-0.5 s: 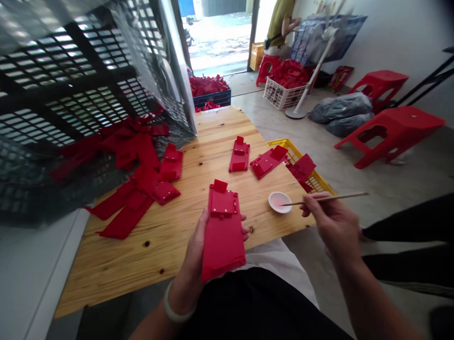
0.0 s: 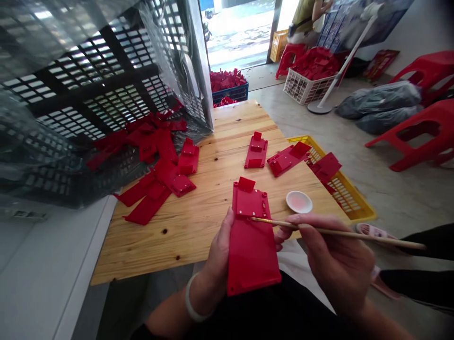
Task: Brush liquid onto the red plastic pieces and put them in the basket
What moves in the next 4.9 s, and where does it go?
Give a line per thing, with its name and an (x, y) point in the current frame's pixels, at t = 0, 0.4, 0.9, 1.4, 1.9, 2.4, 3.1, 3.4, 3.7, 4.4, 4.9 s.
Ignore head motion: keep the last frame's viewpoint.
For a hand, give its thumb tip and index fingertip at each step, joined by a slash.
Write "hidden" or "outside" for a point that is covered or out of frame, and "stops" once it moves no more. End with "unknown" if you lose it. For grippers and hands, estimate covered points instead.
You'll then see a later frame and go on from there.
long wooden brush: (333, 232) (331, 234) (345, 240) (329, 250) (338, 261) (328, 253) (331, 222) (332, 214) (333, 208) (336, 203) (334, 199)
red plastic piece: (252, 238) (253, 238) (253, 237) (254, 237) (252, 235) (251, 234) (262, 153) (274, 147) stops
red plastic piece: (176, 180) (176, 180) (176, 180) (176, 180) (176, 180) (176, 180) (176, 180) (176, 180) (176, 180) (188, 179) (178, 164)
left hand: (230, 211)/(262, 217) (233, 207)/(262, 217) (235, 206)/(263, 220) (237, 204)/(259, 214) (236, 201)/(259, 216) (235, 203)/(250, 209) (253, 145)/(251, 147) (170, 176)/(170, 175) (166, 173)/(172, 168) (183, 168)/(194, 174) (185, 164)/(184, 160)
right hand: (298, 225)/(293, 219) (292, 226)/(289, 221) (292, 228)/(290, 224) (280, 233)/(275, 231) (283, 238)/(275, 232) (282, 234)/(274, 231) unknown

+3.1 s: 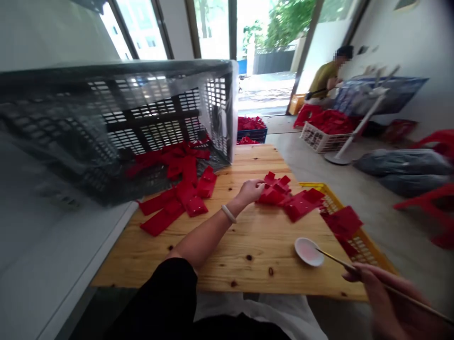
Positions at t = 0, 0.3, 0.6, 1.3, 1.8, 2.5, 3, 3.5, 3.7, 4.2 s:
long wooden brush: (341, 276) (344, 270) (347, 265) (350, 259) (347, 253) (330, 269) (315, 264) (316, 265) (320, 267) (313, 269)
red plastic piece: (275, 192) (288, 187) stops
red plastic piece: (192, 200) (192, 200) (192, 200) (204, 201) (203, 187) (246, 260) (249, 262) stops
left hand: (267, 183)/(266, 184) (190, 194)/(189, 194) (187, 192)/(193, 188) (201, 190)/(209, 198) (207, 187)/(207, 184) (233, 229)/(265, 253) (235, 232)/(270, 256) (234, 233)/(271, 253) (232, 231)/(270, 254) (234, 229)/(269, 257)

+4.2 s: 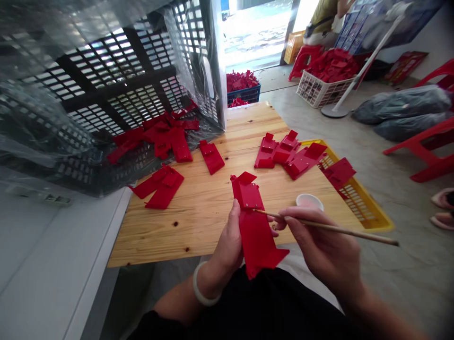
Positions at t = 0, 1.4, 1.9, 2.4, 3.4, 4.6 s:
long wooden brush: (323, 226) (409, 237) (370, 222) (356, 210) (342, 201) (328, 219)
red plastic piece: (255, 227) (270, 163) (279, 146) stops
red plastic piece: (211, 157) (211, 157) (215, 160) (222, 172) (242, 208) (256, 224)
left hand: (234, 199)/(273, 218) (272, 142)/(275, 151) (222, 142)/(214, 138) unknown
right hand: (285, 222)/(281, 215) (358, 219)/(350, 210) (353, 220)/(349, 211) (337, 202)/(331, 204) (325, 198)/(327, 204) (298, 216)/(290, 209)

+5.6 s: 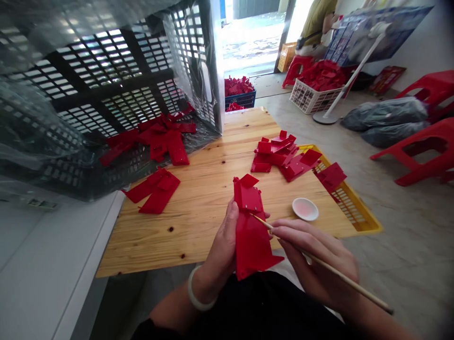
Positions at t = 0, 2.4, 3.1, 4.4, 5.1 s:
long wooden brush: (318, 261) (335, 213) (344, 206) (348, 240) (326, 232)
red plastic piece: (253, 229) (272, 169) stops
red plastic piece: (177, 149) (215, 192) (238, 213) (247, 217) (247, 218)
left hand: (237, 199)/(253, 202) (211, 196)/(212, 189) (234, 214)/(237, 192) (233, 214)/(247, 208) (233, 214)/(250, 209)
right hand: (287, 240)/(275, 234) (322, 207)/(318, 211) (327, 202)/(324, 208) (289, 232)/(283, 222) (278, 229)/(272, 221)

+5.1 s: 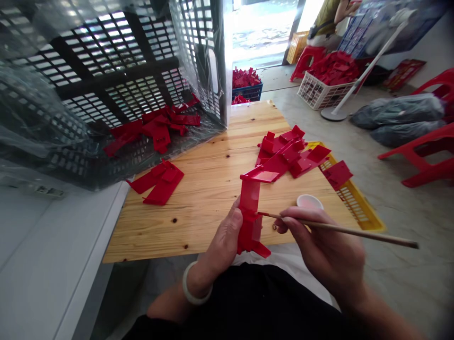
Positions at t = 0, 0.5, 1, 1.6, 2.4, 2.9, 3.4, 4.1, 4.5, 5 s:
long wooden brush: (335, 228) (321, 203) (321, 203) (322, 203) (376, 222) (353, 209) (338, 200) (348, 203) (346, 204) (343, 200)
red plastic piece: (252, 212) (249, 212) (250, 211) (250, 213) (278, 135) stops
red plastic piece: (165, 184) (165, 184) (165, 184) (165, 184) (165, 184) (162, 185) (167, 183) (229, 198) (239, 204) (240, 208)
left hand: (239, 207)/(254, 203) (231, 199)/(264, 214) (232, 197)/(266, 215) (232, 197)/(267, 216) (277, 125)/(273, 126) (168, 173)/(166, 173) (171, 187)/(167, 181) (218, 186)/(239, 191) (225, 187)/(250, 197) (225, 190)/(254, 201)
right hand: (284, 223)/(279, 215) (296, 203)/(289, 202) (297, 203)/(290, 203) (298, 201)/(293, 201) (354, 214)/(340, 210) unknown

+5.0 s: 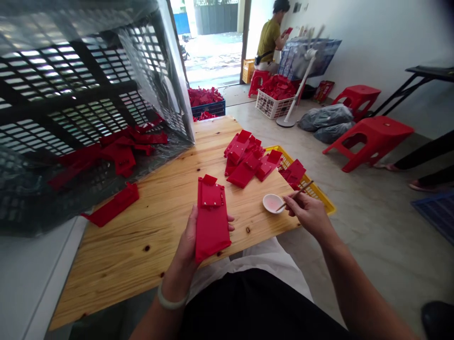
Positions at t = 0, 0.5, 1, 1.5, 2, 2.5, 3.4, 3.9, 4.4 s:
long wooden brush: (294, 195) (287, 213) (280, 214) (281, 217) (283, 235) (283, 237) (311, 220) hidden hidden
red plastic piece: (212, 220) (223, 229) (223, 231) (224, 230) (226, 230) (226, 228) (244, 148) stops
red plastic piece: (113, 206) (113, 206) (113, 206) (113, 206) (113, 206) (113, 206) (113, 206) (104, 217) (121, 214)
left hand: (197, 205)/(225, 211) (207, 208)/(242, 221) (206, 207)/(244, 220) (206, 209)/(242, 222) (208, 210)/(240, 227) (209, 208)/(239, 219) (240, 136)/(241, 141) (147, 179)/(143, 177) (143, 207)/(140, 200)
right hand: (284, 196)/(286, 202) (265, 212)/(262, 209) (256, 216)/(251, 211) (257, 218)/(252, 211) (250, 229)/(243, 223) (251, 229)/(243, 226) (289, 216)/(284, 207) unknown

